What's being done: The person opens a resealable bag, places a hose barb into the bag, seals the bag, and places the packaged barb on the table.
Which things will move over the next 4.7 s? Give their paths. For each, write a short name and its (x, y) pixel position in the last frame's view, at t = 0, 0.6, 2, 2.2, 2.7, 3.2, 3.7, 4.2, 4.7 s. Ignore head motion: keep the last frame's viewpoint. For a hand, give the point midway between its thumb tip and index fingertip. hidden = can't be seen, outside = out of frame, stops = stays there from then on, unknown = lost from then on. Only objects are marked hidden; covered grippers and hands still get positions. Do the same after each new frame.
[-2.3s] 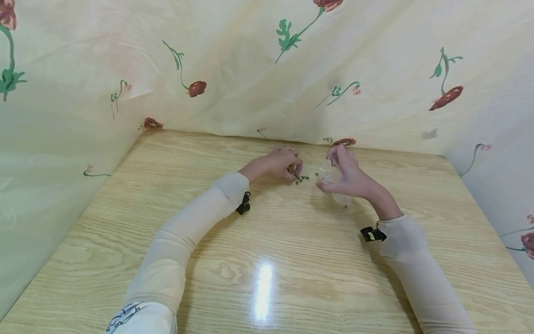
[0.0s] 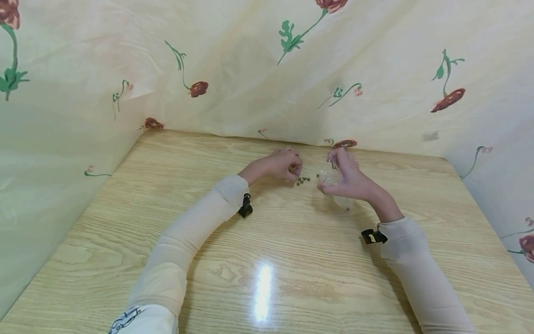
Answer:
tiny metal hose barb: hidden (301, 173) (312, 161) (316, 159) (322, 164) (327, 169) (331, 171) (333, 172) (326, 177)
left hand: (304, 177) (308, 175) (319, 161) (322, 160) (329, 165) (334, 170) (337, 172) (338, 172) (336, 168)

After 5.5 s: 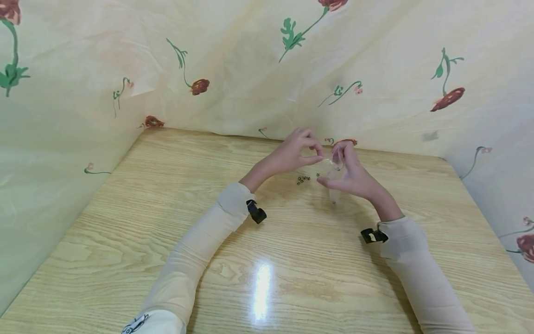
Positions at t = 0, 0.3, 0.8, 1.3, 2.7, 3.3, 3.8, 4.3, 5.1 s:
left hand: (330, 159) (328, 158) (327, 158) (324, 160) (316, 168) (312, 174) (309, 181) (307, 184) (305, 185)

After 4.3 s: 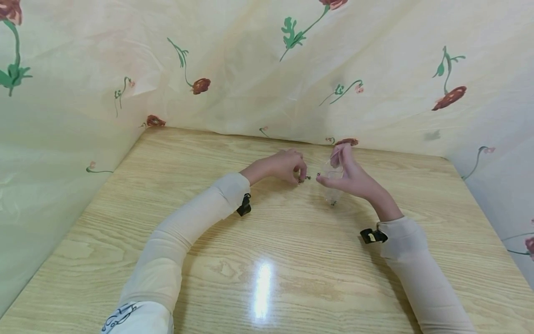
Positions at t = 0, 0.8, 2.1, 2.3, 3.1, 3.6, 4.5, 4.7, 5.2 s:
tiny metal hose barb: hidden hidden (299, 183) (299, 182) (302, 172) (308, 161) (323, 161) (326, 161) (330, 164)
left hand: (308, 183) (305, 184) (305, 184) (306, 184) (312, 173) (316, 162) (331, 161) (332, 161) (336, 163)

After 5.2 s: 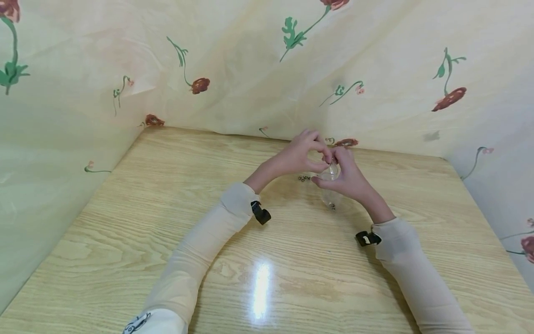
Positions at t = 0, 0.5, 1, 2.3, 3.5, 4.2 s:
small clear resealable bag: (330, 184) (330, 184) (330, 184) (333, 174) stops
left hand: (336, 164) (339, 166) (338, 164) (331, 155) (323, 157) (316, 164)
right hand: (328, 170) (328, 170) (329, 170) (336, 163) (339, 159) (337, 163)

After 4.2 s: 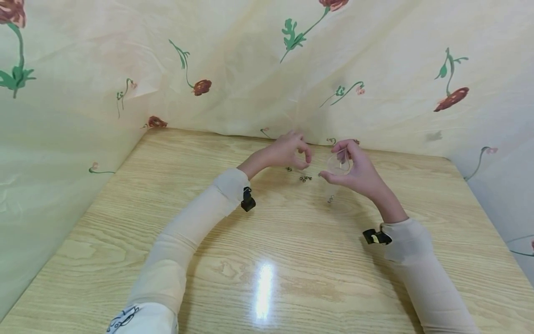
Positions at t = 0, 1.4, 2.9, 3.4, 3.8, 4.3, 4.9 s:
small clear resealable bag: (335, 173) (331, 179) stops
left hand: (317, 165) (310, 177) stops

